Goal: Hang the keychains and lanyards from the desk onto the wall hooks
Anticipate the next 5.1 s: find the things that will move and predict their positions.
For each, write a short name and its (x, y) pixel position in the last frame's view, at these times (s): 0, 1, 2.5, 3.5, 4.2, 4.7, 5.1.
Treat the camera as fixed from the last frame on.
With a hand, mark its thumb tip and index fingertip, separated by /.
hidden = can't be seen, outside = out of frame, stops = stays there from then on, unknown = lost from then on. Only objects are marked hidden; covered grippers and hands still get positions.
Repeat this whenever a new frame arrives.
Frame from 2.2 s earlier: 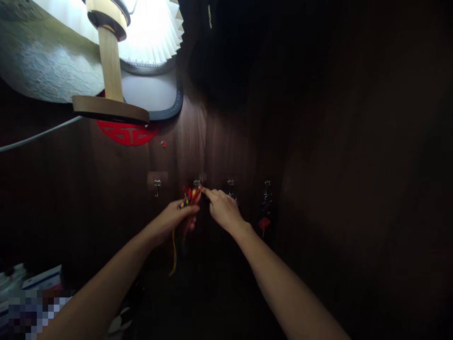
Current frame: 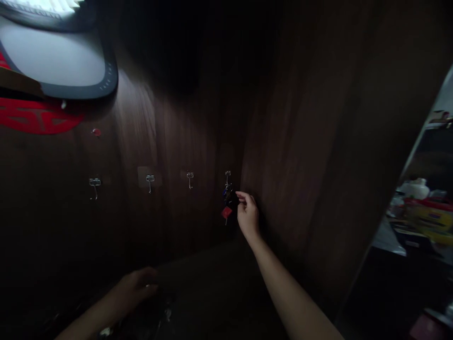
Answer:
keychain with red tag and blue fob: (227, 202) (226, 198) (158, 328) stops
right hand: (241, 205)/(234, 193) (242, 189)/(233, 181) (188, 305)/(174, 299) (131, 334)/(131, 332) (160, 258)/(138, 308) (166, 257)/(147, 304) (158, 261)/(140, 303)

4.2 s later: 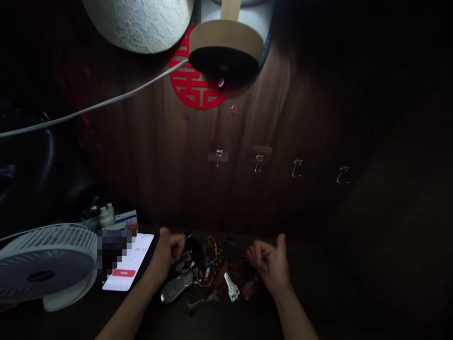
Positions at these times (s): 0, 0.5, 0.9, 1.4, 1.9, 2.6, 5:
black key fob with small metal charm: hidden hidden hidden hidden hidden (189, 255) (343, 189)
left hand: (166, 228)/(175, 259) (173, 233)/(175, 264) (175, 234)/(176, 263) (178, 239)/(180, 225) (185, 247)/(185, 232) (184, 248)/(184, 246) unknown
right hand: (279, 233)/(263, 265) (279, 234)/(264, 264) (269, 234)/(252, 260) (240, 247)/(230, 237) (232, 256)/(221, 249) (245, 249)/(238, 248) (336, 191)/(335, 195)

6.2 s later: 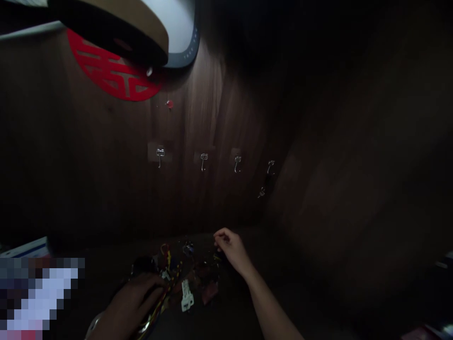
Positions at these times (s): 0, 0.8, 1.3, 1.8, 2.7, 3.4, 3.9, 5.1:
black and blue key fob: hidden (147, 271) (147, 271) (150, 271) (157, 272) (168, 275) (174, 269) (164, 272)
silver oblong keychain with round tags: (122, 317) (122, 317) (105, 317) (97, 315) stops
left hand: (164, 289)/(169, 292) (141, 265)/(146, 260) (105, 268)/(119, 256) (142, 278)/(159, 256) (149, 257)/(160, 250) (164, 266)/(174, 258) (168, 272)/(173, 254) (171, 276)/(175, 260)
right hand: (216, 236)/(213, 239) (202, 250)/(197, 252) (205, 248)/(200, 249) (186, 266)/(179, 270) (182, 270)/(173, 263) (179, 271)/(176, 275) (182, 263)/(182, 268) (183, 255)/(180, 256)

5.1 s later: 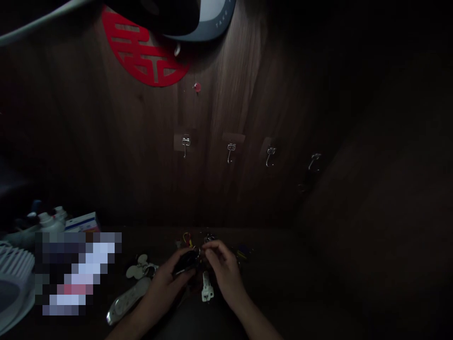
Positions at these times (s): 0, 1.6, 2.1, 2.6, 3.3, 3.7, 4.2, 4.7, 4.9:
black and blue key fob: (187, 261) (310, 180) stops
black-headed keys on a ring: hidden hidden hidden hidden hidden hidden (152, 260) (156, 250) (160, 250)
right hand: (206, 249)/(203, 249) (318, 173)/(314, 174) (305, 209)/(302, 204) (237, 234)/(231, 234) (222, 250)/(214, 253) stops

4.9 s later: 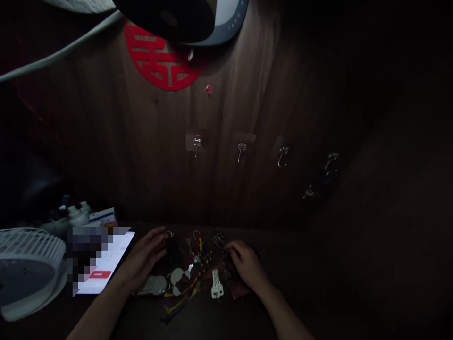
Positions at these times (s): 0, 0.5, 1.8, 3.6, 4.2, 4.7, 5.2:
black-headed keys on a ring: (172, 246) (194, 260) (204, 265) (330, 190) (325, 192) stops
left hand: (166, 236)/(165, 229) (191, 249)/(192, 241) (207, 262)/(203, 274) unknown
right hand: (232, 249)/(223, 251) (207, 262)/(204, 259) (209, 259)/(205, 258) (339, 172)/(338, 178) (321, 208)/(321, 210) (250, 254)/(245, 253) (237, 262)/(230, 262)

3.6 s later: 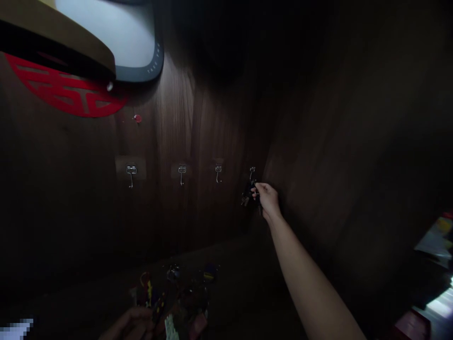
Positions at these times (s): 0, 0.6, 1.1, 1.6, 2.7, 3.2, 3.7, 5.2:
red and yellow braided lanyard with keys: (149, 296) (149, 296) (149, 296) (149, 296) (149, 296) (144, 327) (149, 331) (168, 289)
right hand: (255, 182)/(256, 186) (250, 212)/(251, 214) (202, 278)/(197, 278) (191, 293)/(183, 297) (189, 303)/(179, 296) (162, 330)/(155, 317) (175, 333)/(162, 327) (199, 276)/(196, 272)

